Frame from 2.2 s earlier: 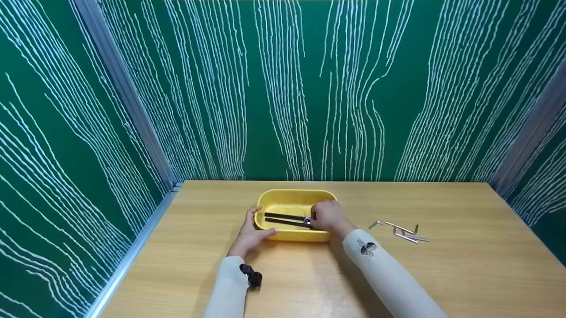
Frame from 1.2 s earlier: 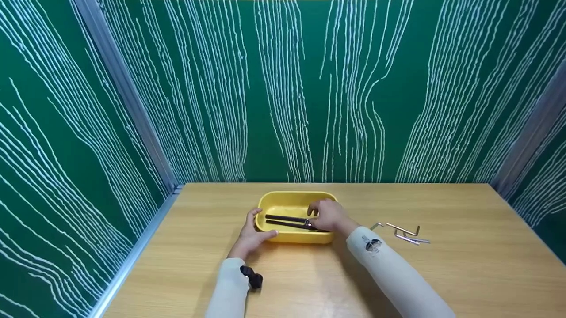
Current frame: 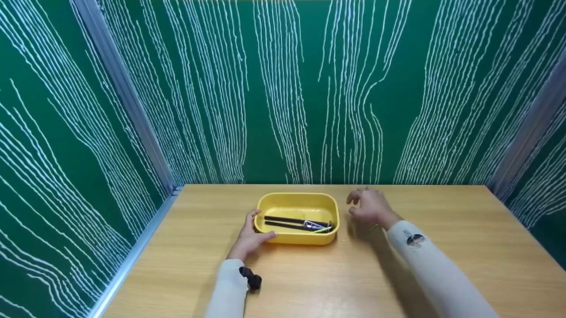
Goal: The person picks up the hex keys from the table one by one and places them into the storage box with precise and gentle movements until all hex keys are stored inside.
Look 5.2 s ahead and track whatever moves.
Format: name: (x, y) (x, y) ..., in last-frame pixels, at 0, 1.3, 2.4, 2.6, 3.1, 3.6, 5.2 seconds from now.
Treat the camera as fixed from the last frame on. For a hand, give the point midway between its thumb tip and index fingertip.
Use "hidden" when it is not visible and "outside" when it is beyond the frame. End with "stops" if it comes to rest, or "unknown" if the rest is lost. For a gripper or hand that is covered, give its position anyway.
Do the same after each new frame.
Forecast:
short silver hex key: (375, 226) (371, 228) (367, 216) (365, 213) (363, 208) (353, 204) (324, 206)
right hand: (360, 205) (383, 227) (379, 217) (380, 213) (377, 209) (367, 204) (336, 206)

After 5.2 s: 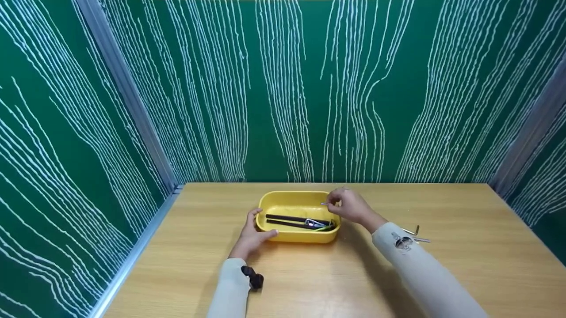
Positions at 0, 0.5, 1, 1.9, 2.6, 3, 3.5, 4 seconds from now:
short silver hex key: (326, 204) (321, 208) (318, 212) (312, 219) hidden hidden hidden hidden

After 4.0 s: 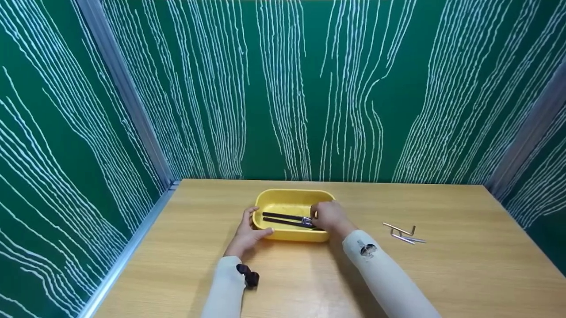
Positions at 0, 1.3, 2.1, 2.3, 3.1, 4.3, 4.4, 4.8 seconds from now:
right hand: (324, 217) (341, 196) (373, 193) (379, 194) (407, 212) (417, 232) stops

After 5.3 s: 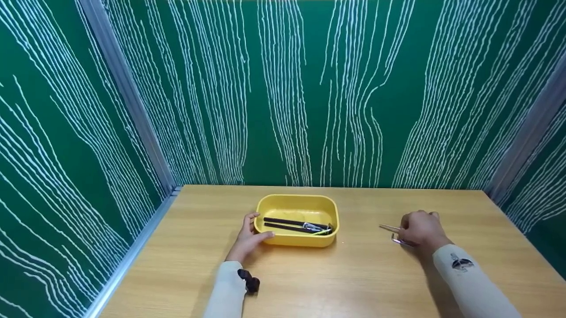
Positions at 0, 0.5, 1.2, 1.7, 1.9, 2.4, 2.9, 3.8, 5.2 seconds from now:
long brass-tinted hex key: (393, 229) (386, 216) (374, 211) (366, 206) (361, 205) (348, 204) (340, 205) (320, 211) (308, 221)
right hand: (412, 231) (406, 220) (394, 215) (385, 209) (380, 209) (369, 207) (359, 206) (339, 212) (326, 219)

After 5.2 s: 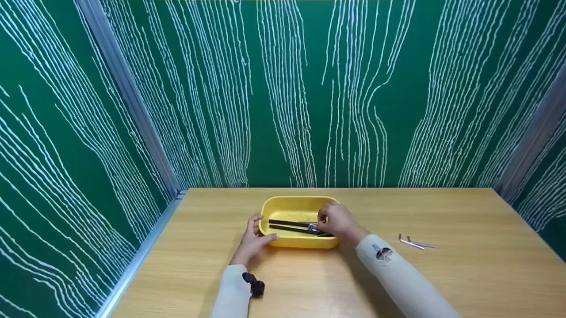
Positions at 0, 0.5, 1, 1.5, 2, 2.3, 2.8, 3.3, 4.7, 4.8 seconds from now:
right hand: (332, 221) (332, 223) (333, 225) (334, 227) (333, 226) (331, 223) (329, 220) (337, 215) (376, 212) (380, 213)

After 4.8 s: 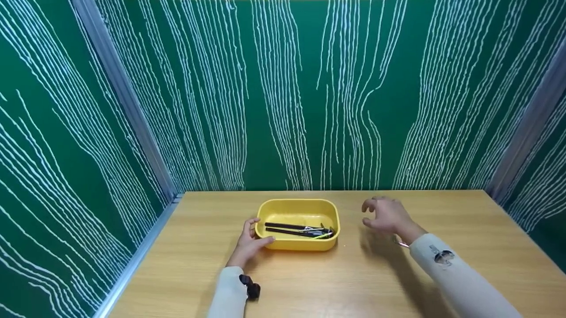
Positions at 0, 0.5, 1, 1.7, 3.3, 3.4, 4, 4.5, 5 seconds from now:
medium silver hex key: (403, 245) (403, 245) hidden hidden (393, 236) (393, 235) (390, 231) (384, 227) (380, 223)
right hand: (374, 215) (390, 222) (404, 232) (409, 241) (405, 237) (404, 237) (402, 233) (395, 229) (392, 223)

